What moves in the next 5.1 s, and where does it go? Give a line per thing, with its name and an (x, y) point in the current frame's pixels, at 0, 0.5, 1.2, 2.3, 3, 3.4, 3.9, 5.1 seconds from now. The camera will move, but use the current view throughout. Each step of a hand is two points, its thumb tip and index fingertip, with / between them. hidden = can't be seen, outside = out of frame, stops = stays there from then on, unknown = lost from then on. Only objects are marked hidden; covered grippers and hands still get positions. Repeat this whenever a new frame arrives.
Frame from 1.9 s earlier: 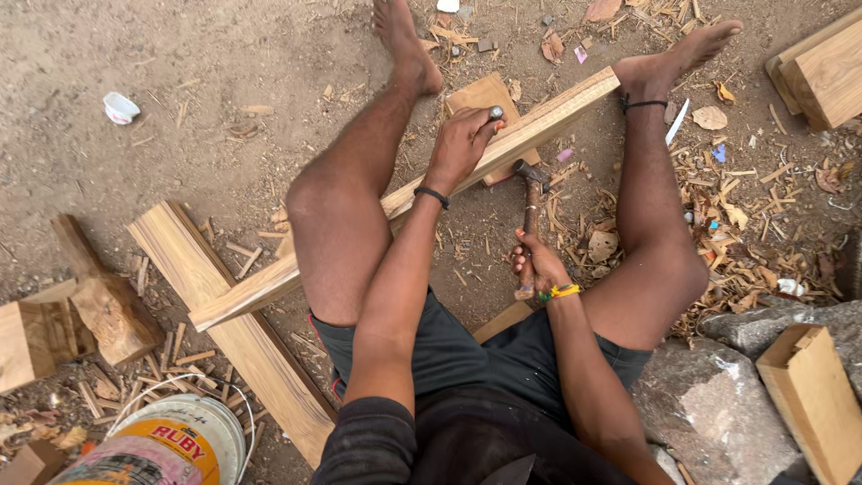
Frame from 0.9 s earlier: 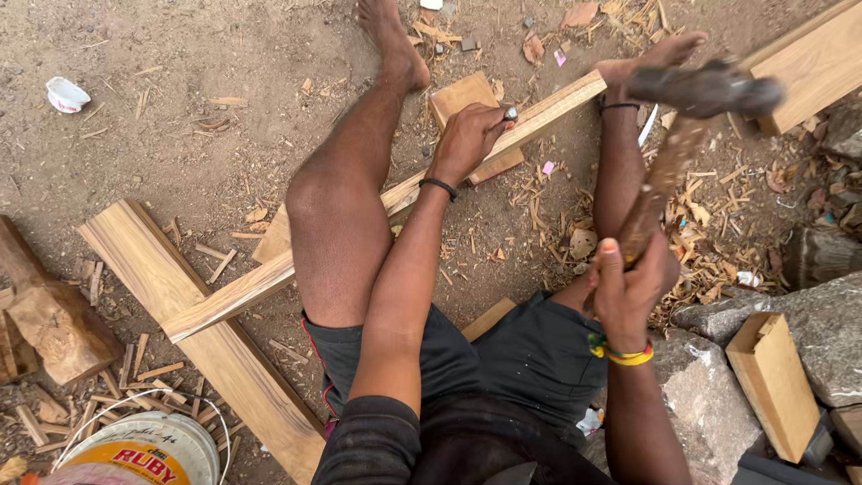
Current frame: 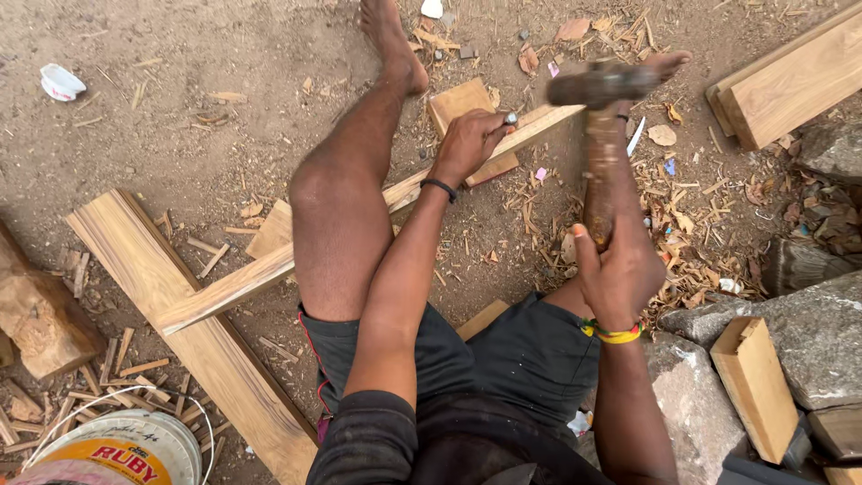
hammer with wooden handle: (601, 168) (757, 200) (745, 163) (745, 189) (585, 173) (772, 236) (587, 181) (580, 206)
left hand: (510, 127)/(509, 120) (509, 129)/(505, 123) (510, 133)/(509, 130) (500, 123)/(500, 121) (500, 130)/(502, 125) (504, 133)/(501, 133) stops
right hand: (584, 234)/(616, 219) (686, 208)/(727, 194) (664, 210)/(685, 208) (672, 215)/(693, 206) (579, 235)/(602, 226) (719, 226)/(733, 219) (574, 240)/(588, 233) (560, 254)/(569, 250)

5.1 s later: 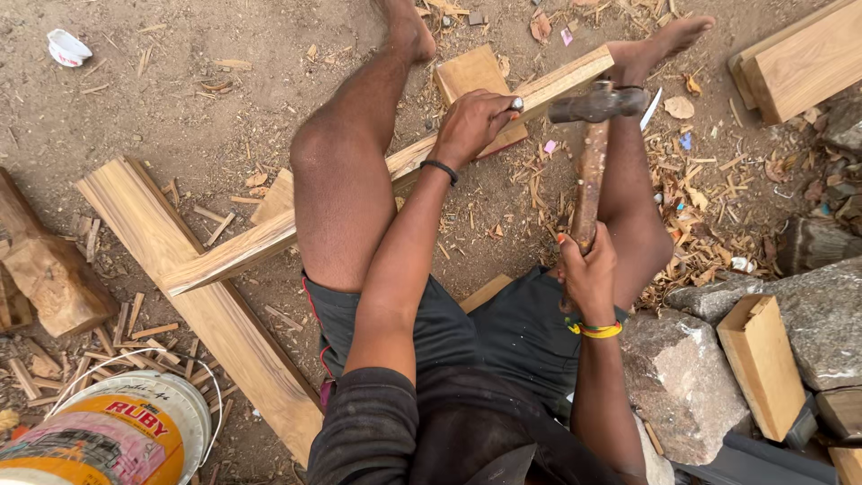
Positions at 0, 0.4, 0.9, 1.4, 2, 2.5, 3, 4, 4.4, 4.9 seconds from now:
hammer with wooden handle: (589, 186) (672, 158) (749, 193) (564, 135) (810, 219) (553, 156) (802, 199) (783, 234) (563, 160) (550, 220)
metal chisel: (512, 106) (483, 90) (497, 89) (500, 84) (503, 93) (493, 101) (503, 96) (510, 101) (502, 103) (500, 98)
left hand: (513, 116)/(516, 106) (486, 92)/(482, 96) (500, 99)/(497, 95) (499, 94)/(502, 87) (503, 103)/(500, 103) (496, 106)/(503, 98) (506, 104)/(503, 100) (509, 110)/(512, 104) (508, 110)/(518, 102) (503, 105)/(502, 102)
right hand: (565, 235)/(575, 231) (614, 213)/(627, 211) (679, 197)/(696, 193) (566, 200)/(588, 191) (765, 202)/(787, 180) (558, 210)/(577, 205) (759, 179)/(764, 160) (721, 227)/(737, 219) (570, 213)/(594, 203) (532, 261)/(539, 257)

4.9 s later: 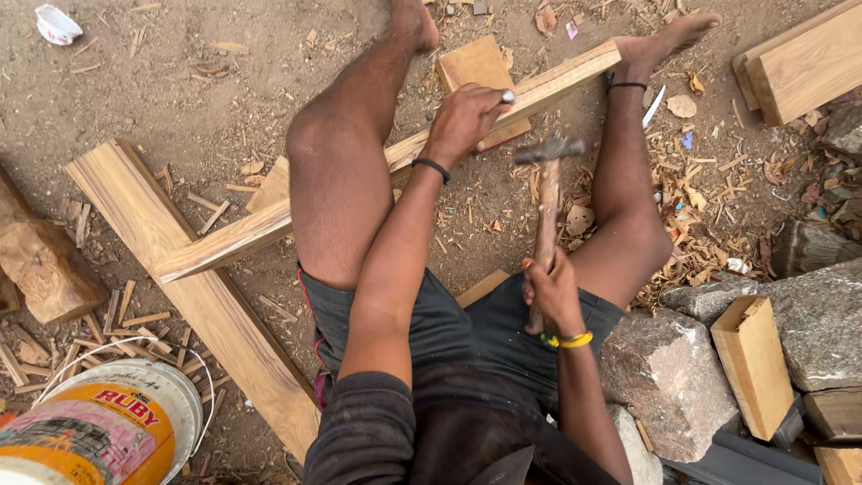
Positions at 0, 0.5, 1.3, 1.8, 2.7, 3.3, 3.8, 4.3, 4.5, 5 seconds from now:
hammer with wooden handle: (547, 222) (651, 195) (769, 223) (557, 155) (602, 142) (759, 195) (623, 144) (637, 142) (752, 211) (696, 166)
metal chisel: (502, 100) (483, 88) (502, 88) (499, 102) (511, 95) (506, 87) (506, 98) (495, 85) (494, 85) (498, 92)
left hand: (505, 107)/(504, 103) (490, 91)/(492, 81) (503, 99)/(504, 96) (497, 93)/(501, 93) (511, 103)/(510, 99) (508, 101)/(510, 100) (505, 106)/(509, 100) (495, 95)/(497, 92) (496, 95)/(494, 91) (498, 102)/(497, 94)
right hand: (528, 263)/(535, 259) (582, 243)/(594, 240) (705, 225)/(751, 208) (568, 219)/(588, 201) (587, 212)/(606, 199) (681, 206)/(708, 205) (595, 218)/(621, 207) (586, 230)/(603, 223) (674, 220)/(700, 220) (626, 192)/(652, 188)

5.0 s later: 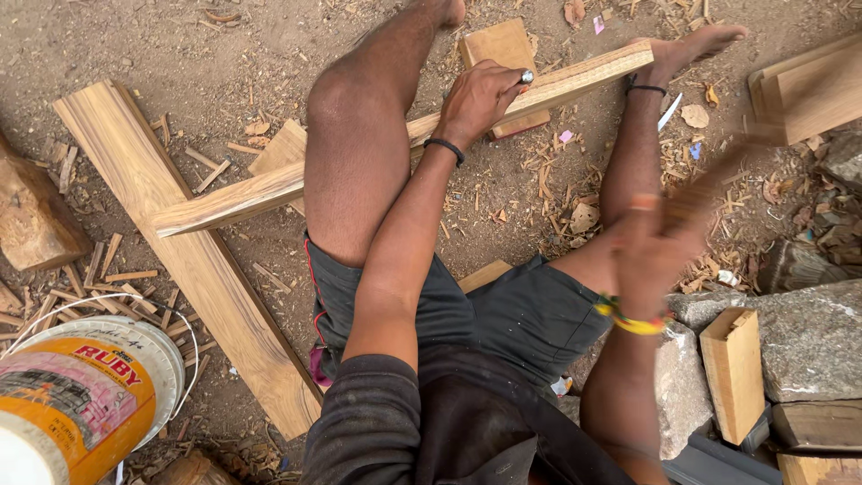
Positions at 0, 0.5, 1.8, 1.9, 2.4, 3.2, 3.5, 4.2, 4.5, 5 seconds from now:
hammer with wooden handle: (721, 172) (726, 154) (812, 263) (824, 262) (587, 161) (545, 192) (541, 187) (527, 187) (529, 190) (535, 203)
metal chisel: (521, 79) (519, 81) (521, 88) (523, 87) (523, 90) (495, 86) (509, 76) (534, 64) (529, 60) (530, 69)
long narrow wooden plank: (414, 133) (414, 133) (414, 133) (414, 133) (414, 133) (434, 137) (462, 132) (471, 116) (470, 120) (453, 129)
left hand: (521, 90)/(520, 82) (518, 90)/(519, 86) (523, 95)/(523, 88) (524, 96)/(523, 89) (519, 93)/(519, 89) (495, 92)/(490, 83) (511, 84)/(503, 73) (538, 72)/(537, 59) stops
right hand: (647, 193)/(672, 191) (626, 231)/(653, 218) (743, 240)/(770, 231) (773, 239)/(803, 231) (572, 223)/(586, 217) (528, 228)/(528, 226) (525, 225)/(527, 223) (509, 220)/(516, 220) (510, 219)/(515, 219) (514, 233)/(521, 234)

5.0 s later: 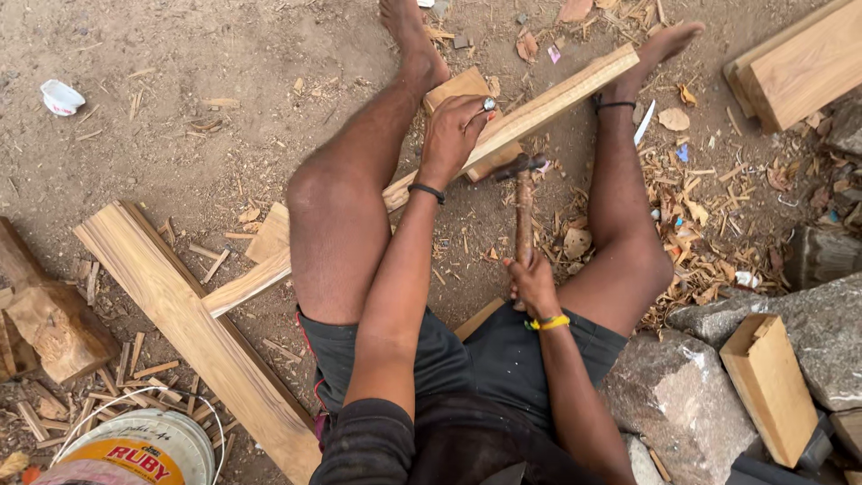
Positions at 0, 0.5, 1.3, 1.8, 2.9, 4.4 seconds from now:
hammer with wooden handle: (524, 226) (591, 213) (790, 239) (578, 182) (609, 191) (652, 199)
metal chisel: (485, 108) (498, 117) (508, 109) (509, 115) (509, 115) (481, 107)
long narrow wooden plank: (415, 182) (389, 195) stops
left hand: (492, 112)/(489, 102) (504, 121)/(502, 115) (511, 120)/(511, 111) (509, 122)/(513, 112) (512, 123)/(512, 119) (484, 115)/(483, 109)
right hand: (508, 259)/(516, 259) (559, 270)/(575, 270) (687, 253)/(752, 232) (569, 255)/(592, 242) (580, 263)/(600, 254) (589, 247)/(604, 240)

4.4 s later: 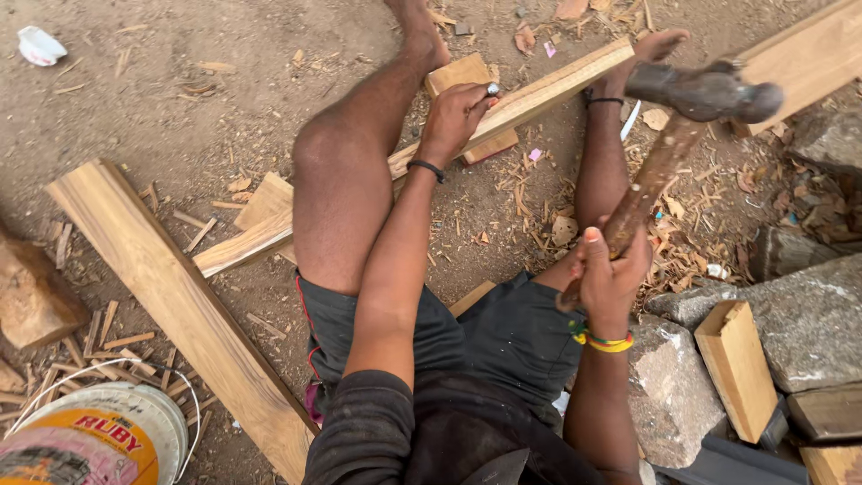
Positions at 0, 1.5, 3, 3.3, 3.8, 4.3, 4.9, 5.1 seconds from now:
hammer with wooden handle: (653, 182) (600, 147) (795, 224) (589, 156) (687, 163) (701, 165) (688, 161) (774, 232)
metal chisel: (489, 93) (511, 92) (515, 104) (515, 108) (495, 89) (503, 95) stops
left hand: (492, 101)/(491, 95) (512, 102)/(509, 98) (515, 112)/(517, 104) (513, 114)/(515, 108) (496, 96)/(494, 94) (502, 103)/(500, 97) (502, 107)/(500, 105) (504, 109)/(501, 107)
right hand: (592, 226)/(605, 220) (571, 202)/(589, 199) (767, 206)/(779, 194) (582, 212)/(588, 206) (615, 211)/(636, 209) (634, 166)/(661, 155) (611, 206)/(627, 200) (732, 216)/(748, 203)

